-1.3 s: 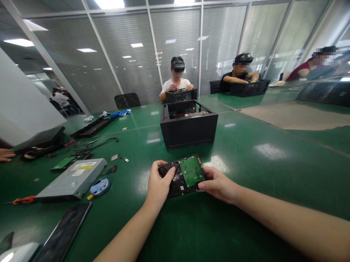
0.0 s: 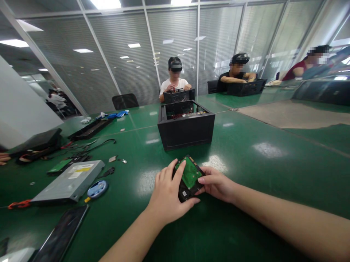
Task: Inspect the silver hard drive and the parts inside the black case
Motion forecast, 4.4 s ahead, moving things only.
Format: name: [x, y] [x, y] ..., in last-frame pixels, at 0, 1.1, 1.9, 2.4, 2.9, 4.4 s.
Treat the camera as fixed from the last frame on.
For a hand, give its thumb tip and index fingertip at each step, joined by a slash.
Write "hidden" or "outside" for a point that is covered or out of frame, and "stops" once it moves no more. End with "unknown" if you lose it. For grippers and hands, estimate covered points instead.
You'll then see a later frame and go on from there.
silver and black hard drive with green circuit board: [187, 180] [141, 166] [134, 170] [128, 171] stops
open black computer case: [186, 125] [186, 125] [186, 125] [183, 128] [185, 128] [211, 193]
left hand: [193, 200]/[186, 163] [148, 169]/[136, 162] [144, 169]/[142, 161] [144, 170]/[141, 157] [144, 169]/[141, 159] [139, 167]/[141, 159]
right hand: [199, 183]/[189, 174] [198, 189]/[186, 178] [196, 193]/[184, 178] [174, 131]/[175, 115] [182, 123]/[183, 120] [196, 152]/[189, 147]

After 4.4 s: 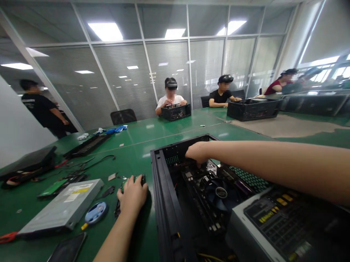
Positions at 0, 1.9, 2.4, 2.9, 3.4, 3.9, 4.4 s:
open black computer case: [219, 207] [217, 205] [217, 205] [217, 205] [198, 193] [170, 145] [171, 141]

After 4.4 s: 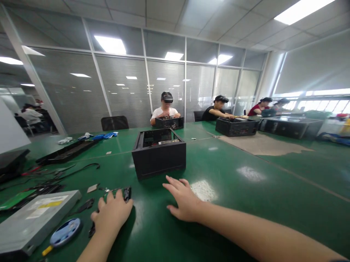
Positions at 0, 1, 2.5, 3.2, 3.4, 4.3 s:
silver and black hard drive with green circuit board: [118, 202] [176, 213] [167, 217] stops
left hand: [128, 197]/[121, 192] [164, 242]/[168, 197] [164, 206]/[162, 194] [160, 201]/[156, 194] [161, 201]/[156, 194] [160, 200]/[155, 198]
right hand: [170, 208]/[164, 185] [183, 233]/[171, 196] [187, 197]/[180, 198] [187, 207]/[177, 198] [181, 210]/[175, 199] [178, 219]/[172, 206]

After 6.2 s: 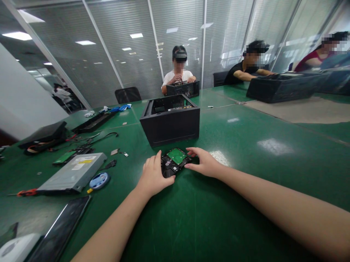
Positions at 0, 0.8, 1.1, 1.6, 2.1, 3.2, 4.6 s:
silver and black hard drive with green circuit board: [175, 162] [180, 155] [181, 156] [183, 159] [183, 161] stops
left hand: [172, 175]/[162, 151] [178, 170]/[167, 149] [167, 159]/[170, 161] [175, 166]/[173, 167] [179, 173]/[178, 166] [179, 173]/[178, 167] [179, 165]/[178, 168]
right hand: [187, 167]/[186, 150] [185, 160]/[182, 155] [190, 160]/[186, 155] [193, 160]/[187, 157] [191, 163]/[185, 155] [194, 165]/[187, 157] [189, 163]/[185, 158]

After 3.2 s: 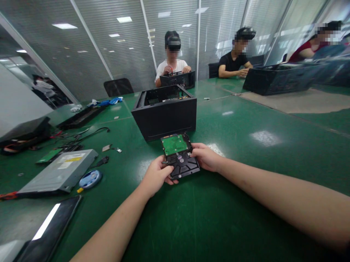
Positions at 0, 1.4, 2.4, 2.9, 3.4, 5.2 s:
silver and black hard drive with green circuit board: [180, 155] [179, 158] [150, 160] [141, 149] [137, 156] [125, 161]
left hand: [176, 167]/[175, 161] [175, 158]/[175, 162] [131, 151]/[157, 142] [149, 152]/[134, 139] [146, 156]/[128, 149] [140, 153]/[138, 148]
right hand: [192, 158]/[183, 150] [186, 156]/[181, 151] [182, 208]/[160, 175] [180, 181]/[168, 155] [173, 158]/[171, 133] [257, 136]/[247, 131]

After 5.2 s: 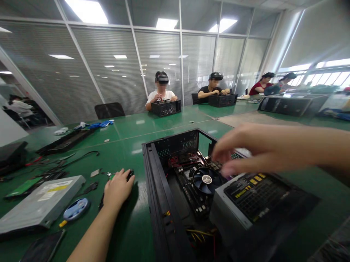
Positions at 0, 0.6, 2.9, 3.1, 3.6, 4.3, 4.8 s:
open black computer case: [211, 200] [211, 200] [211, 200] [211, 200] [211, 200] [195, 194] [158, 144]
left hand: [133, 176]/[131, 171] [132, 176]/[131, 174] [135, 177]/[134, 176] [136, 177]/[135, 176] [136, 179]/[135, 177] [131, 175]/[131, 174] [132, 177]/[122, 172]
right hand: [209, 160]/[212, 155] [185, 166]/[179, 159] [182, 153]/[178, 150] [183, 154]/[179, 150] [182, 162]/[182, 156] [233, 207]/[207, 171] [164, 148]/[159, 133]

